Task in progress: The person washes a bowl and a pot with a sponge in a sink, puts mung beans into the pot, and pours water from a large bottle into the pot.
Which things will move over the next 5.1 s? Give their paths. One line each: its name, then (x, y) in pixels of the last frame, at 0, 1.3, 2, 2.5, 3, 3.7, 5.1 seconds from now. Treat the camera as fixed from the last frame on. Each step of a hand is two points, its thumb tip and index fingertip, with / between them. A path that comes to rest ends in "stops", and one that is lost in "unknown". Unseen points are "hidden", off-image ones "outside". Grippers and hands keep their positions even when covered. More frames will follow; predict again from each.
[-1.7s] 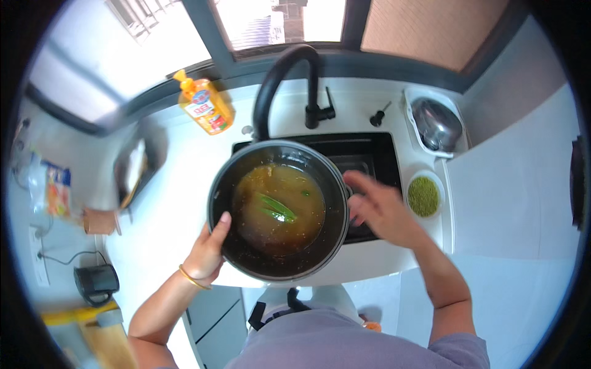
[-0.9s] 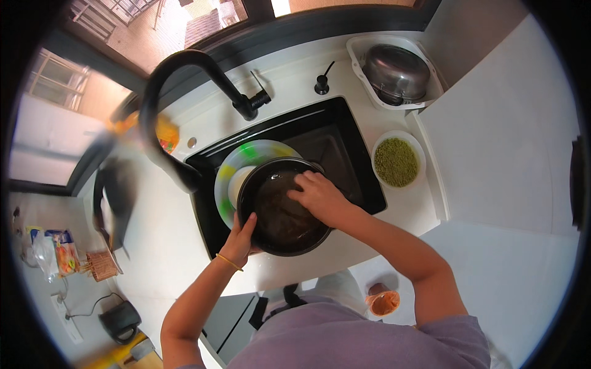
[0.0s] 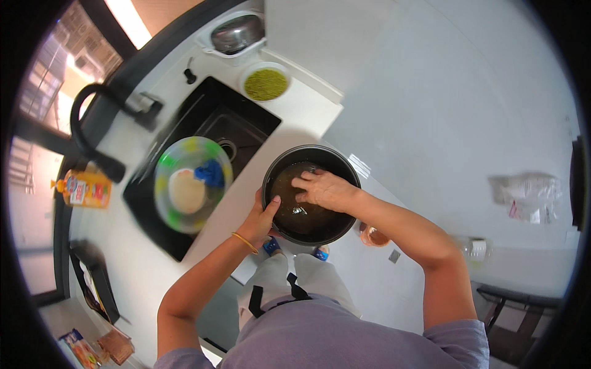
dark metal pot: (311, 195) (370, 243) (359, 237) (367, 236) (296, 203) (201, 160) (216, 128)
green vegetable scrap: hidden (394, 247) (389, 226) hidden hidden hidden hidden
left hand: (279, 197)/(271, 186) (357, 244)/(348, 236) (348, 239)/(337, 231) (349, 237)/(339, 228) (265, 220)/(255, 206) (175, 160)/(171, 171) (197, 102)/(191, 104)
right hand: (312, 198)/(303, 197) (394, 252)/(397, 250) (389, 249)/(390, 246) (373, 242)/(376, 240) (318, 188)/(325, 187) (233, 148)/(226, 130) (243, 150)/(239, 149)

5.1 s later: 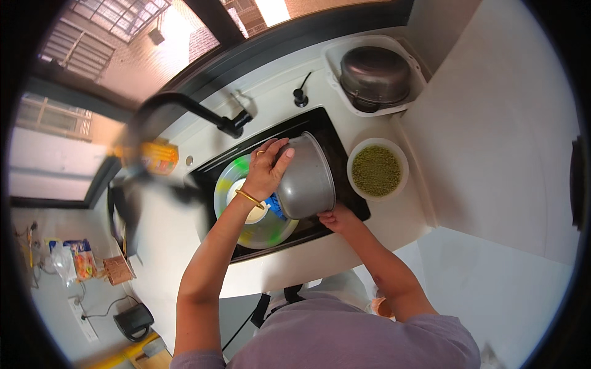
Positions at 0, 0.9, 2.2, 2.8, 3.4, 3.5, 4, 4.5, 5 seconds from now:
dark metal pot: (303, 177) (218, 215) (223, 190) (234, 185) (227, 208) stops
white bowl with red pattern: (245, 203) (245, 203) (270, 192) (274, 218) (255, 209) (253, 211) (255, 212) (246, 207) (248, 209)
blue sponge cloth: (275, 205) (274, 200) (264, 179) (287, 193) (284, 188) (279, 189) (247, 194) (259, 201) (231, 197)
left hand: (292, 154)/(286, 141) (202, 243)/(188, 219) (210, 217)/(204, 196) (224, 205)/(221, 183) (234, 215)/(244, 206) (234, 217)/(244, 207) (254, 234)/(252, 212) (246, 232)/(237, 204) (242, 234)/(239, 207)
right hand: (320, 203)/(317, 200) (281, 208)/(279, 192) (280, 181)/(268, 170) (288, 201)/(286, 192) (278, 200)/(280, 186) (275, 199)/(277, 185) (241, 203)/(240, 182) (268, 220)/(261, 216) (234, 206)/(228, 189)

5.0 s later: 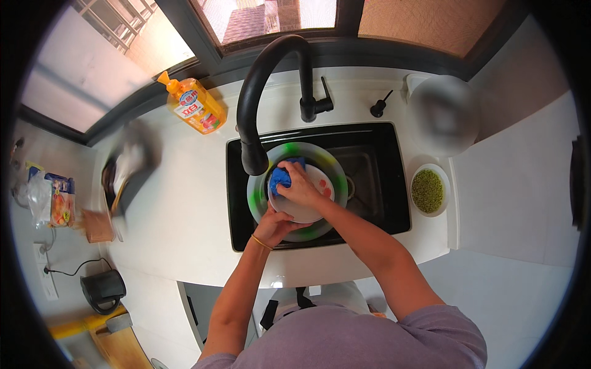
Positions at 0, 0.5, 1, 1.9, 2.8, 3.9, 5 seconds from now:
white bowl with red pattern: (303, 194) (292, 198) (279, 189) (275, 185) (282, 200) (282, 204) (276, 205)
blue sponge cloth: (283, 176) (303, 193) (298, 192) (290, 185) (297, 188) (292, 170) (298, 190)
left hand: (292, 219)/(290, 189) (284, 223)/(276, 189) (284, 214)/(257, 191) (274, 212)/(258, 189) (276, 215)/(266, 183) (274, 209)/(278, 206) (252, 210)/(263, 201)
right hand: (281, 186)/(279, 167) (311, 214)/(300, 196) (295, 194)/(309, 180) (282, 198)/(303, 172) (296, 199)/(296, 174) (285, 166)/(289, 161) (297, 185)/(299, 173)

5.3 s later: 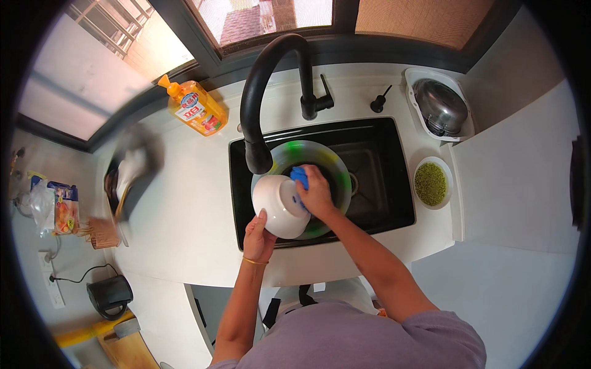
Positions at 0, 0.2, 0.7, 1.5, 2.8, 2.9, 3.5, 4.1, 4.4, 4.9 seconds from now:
white bowl with red pattern: (281, 206) (258, 207) (246, 204) (274, 196) (282, 181) (283, 181) (282, 183) (265, 204) (248, 213) (216, 227)
blue sponge cloth: (299, 178) (327, 191) (320, 194) (310, 198) stops
black faucet lever: (326, 92) (326, 92) (326, 92) (327, 92) (329, 92) (329, 92) (329, 92) (329, 92) (329, 92) (344, 87)
left hand: (262, 212)/(271, 212) (236, 213)/(250, 210) (225, 207)/(239, 202) (266, 202)/(267, 196) (264, 198)/(253, 190) (268, 201)/(255, 193) (272, 202)/(272, 196) (249, 221)/(239, 194) (239, 233)/(239, 206) (209, 244)/(216, 229)
right hand: (295, 182)/(299, 168) (324, 186)/(328, 174) (320, 203)/(320, 185) (324, 82)/(329, 89) (304, 189)/(299, 181) (305, 191)/(299, 184) (303, 193)/(298, 184) (279, 187)/(278, 187) (278, 187)/(270, 180) (349, 89)/(345, 78)

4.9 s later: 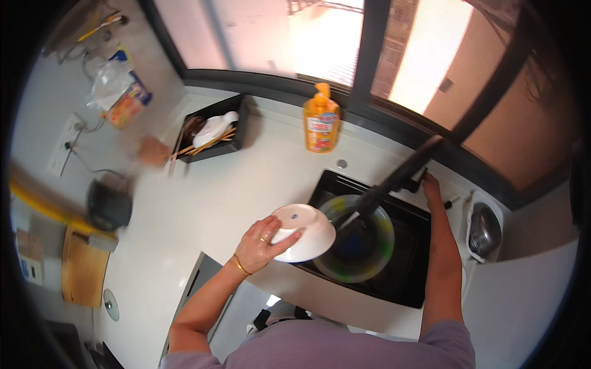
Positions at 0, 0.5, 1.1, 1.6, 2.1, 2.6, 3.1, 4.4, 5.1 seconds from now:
white bowl with red pattern: (300, 232) (226, 140) (210, 113) (216, 122) (214, 125) (226, 125) stops
blue sponge cloth: (351, 244) (351, 244) (351, 244) (351, 244) (351, 244) (347, 241) (344, 237) (325, 243) (329, 250)
black faucet lever: (421, 178) (409, 176) stops
left hand: (275, 241)/(297, 234) (213, 155)/(229, 136) (206, 120)/(217, 106) (209, 127)/(222, 114) (198, 139)/(217, 115) (280, 200)/(283, 180) (323, 260)/(318, 241) (318, 251)/(320, 230) (327, 228)/(317, 214)
right hand: (422, 180)/(423, 170) (409, 211)/(407, 201) (390, 276)/(387, 272) (381, 280)/(378, 275) (366, 270)/(365, 266) (338, 253)/(341, 236) (339, 242)/(350, 229) (328, 251)/(331, 243) (336, 256)/(333, 252)

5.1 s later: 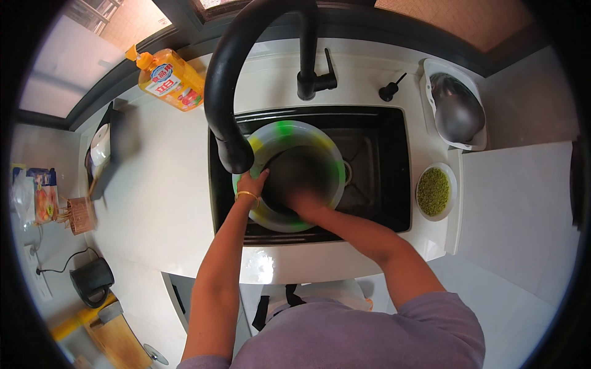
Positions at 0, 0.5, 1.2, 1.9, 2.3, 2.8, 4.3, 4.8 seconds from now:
left hand: (265, 174)/(249, 162) (272, 182)/(259, 167) (269, 194)/(257, 172) (268, 191)/(254, 168) (260, 182)/(264, 153) (264, 175)/(276, 150) (265, 191)/(265, 170) (265, 189)/(264, 168)
right hand: (290, 199)/(287, 195) (298, 211)/(289, 200) (271, 218)/(263, 197) (289, 209)/(279, 198) (305, 210)/(293, 204) (302, 192)/(300, 183) (308, 195)/(300, 189) (273, 205)/(266, 194)

